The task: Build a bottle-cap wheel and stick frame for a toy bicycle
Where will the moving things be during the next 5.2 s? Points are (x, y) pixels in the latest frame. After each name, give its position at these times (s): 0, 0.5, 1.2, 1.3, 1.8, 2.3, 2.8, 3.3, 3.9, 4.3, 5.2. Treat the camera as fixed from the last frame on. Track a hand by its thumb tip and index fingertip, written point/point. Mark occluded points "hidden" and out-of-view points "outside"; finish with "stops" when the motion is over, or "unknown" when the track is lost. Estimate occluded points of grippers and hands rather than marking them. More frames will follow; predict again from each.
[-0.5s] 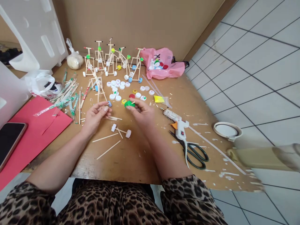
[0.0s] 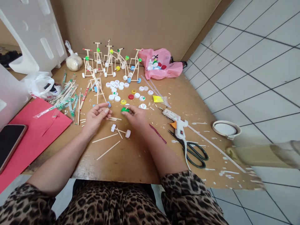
green bottle-cap wheel on a stick axle: (125, 111) (125, 109) (120, 113) (120, 113) (119, 116) (116, 119) (116, 119) (115, 118) (115, 119) (116, 119) (118, 115)
left hand: (111, 108)/(109, 104) (117, 116)/(113, 106) (116, 116)/(115, 115) (116, 116)/(114, 115) (120, 118)/(118, 111) (119, 125)/(117, 116) (120, 124)/(116, 115) (120, 123)/(116, 117) (120, 126)/(116, 118) (119, 124)/(117, 119) (116, 115)/(112, 114)
right hand: (121, 111)/(120, 107) (123, 105)/(124, 108) (118, 117)/(122, 110) (117, 119)/(122, 110) (116, 120)/(119, 115) (113, 123)/(113, 117) (113, 123)/(114, 116) (116, 123)/(113, 117) (114, 123)/(112, 117) (114, 123)/(111, 116) (118, 120)/(116, 110)

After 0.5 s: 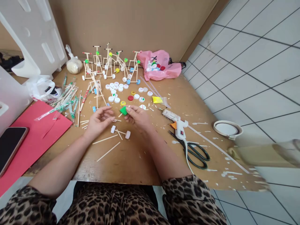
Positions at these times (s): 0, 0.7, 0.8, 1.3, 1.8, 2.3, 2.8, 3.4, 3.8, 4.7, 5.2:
green bottle-cap wheel on a stick axle: (124, 111) (119, 115) (119, 115) (117, 118) (115, 121) (115, 121) (114, 120) (114, 121) (115, 121) (117, 117) (117, 120)
left hand: (116, 118)/(112, 108) (115, 118)/(114, 117) (115, 118)/(113, 117) (119, 120)/(117, 113) (118, 126)/(116, 118) (119, 125)/(115, 117) (119, 125)/(115, 119) (119, 127)/(115, 120) (118, 125)/(116, 121) (115, 117)/(111, 117) (116, 118)/(112, 119)
right hand: (121, 107)/(123, 110) (117, 119)/(121, 112) (116, 121)/(121, 112) (115, 122)/(118, 117) (113, 125)/(112, 119) (113, 125)/(113, 118) (115, 125)/(112, 119) (113, 125)/(111, 119) (113, 125)/(110, 118) (117, 122)/(115, 112) (114, 124)/(112, 113)

